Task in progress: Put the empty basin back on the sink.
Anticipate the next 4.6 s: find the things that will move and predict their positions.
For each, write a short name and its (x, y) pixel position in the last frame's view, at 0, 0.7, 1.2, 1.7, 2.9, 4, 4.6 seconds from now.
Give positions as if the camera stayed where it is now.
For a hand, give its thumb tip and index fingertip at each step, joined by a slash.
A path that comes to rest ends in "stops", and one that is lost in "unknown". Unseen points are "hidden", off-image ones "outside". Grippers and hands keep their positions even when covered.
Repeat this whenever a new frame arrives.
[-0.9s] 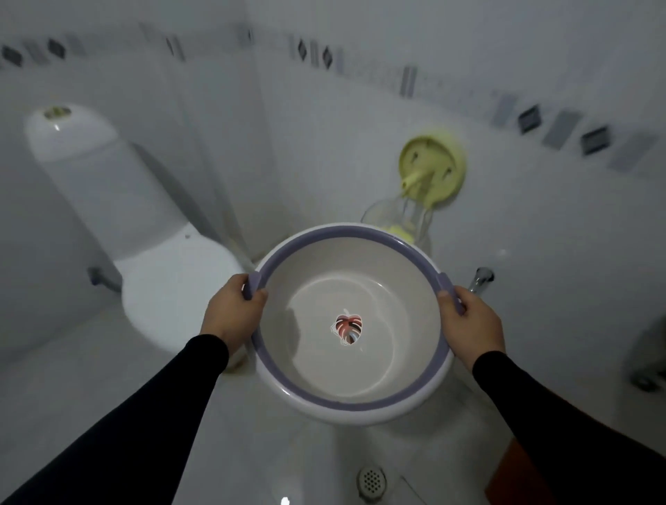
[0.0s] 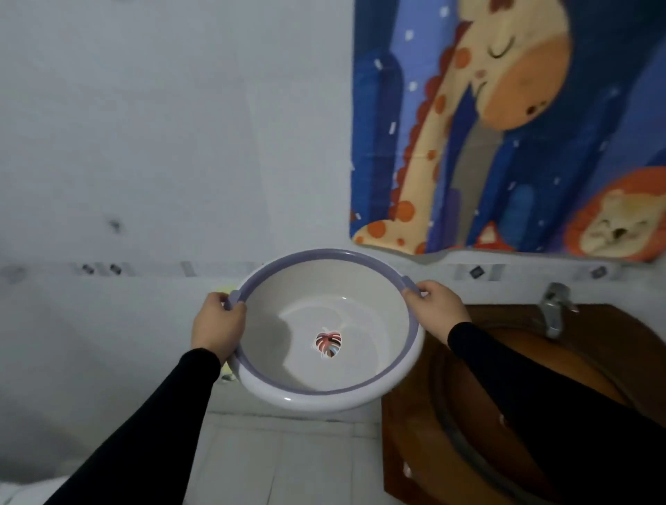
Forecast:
white basin with purple rim: (327, 329) (499, 385) (533, 404) (542, 410) (532, 410) (537, 410) (537, 412)
left hand: (239, 302)/(235, 305) (416, 336)/(407, 345) (459, 349)/(449, 358) (460, 383)/(458, 387) (455, 383)/(448, 373) (460, 381)/(452, 380) (461, 382)/(449, 377)
right hand: (406, 286)/(411, 303) (576, 364)/(581, 374) (610, 397)/(611, 405) (616, 395)/(625, 406) (608, 411)/(617, 414) (611, 404)/(625, 415) (609, 401)/(621, 410)

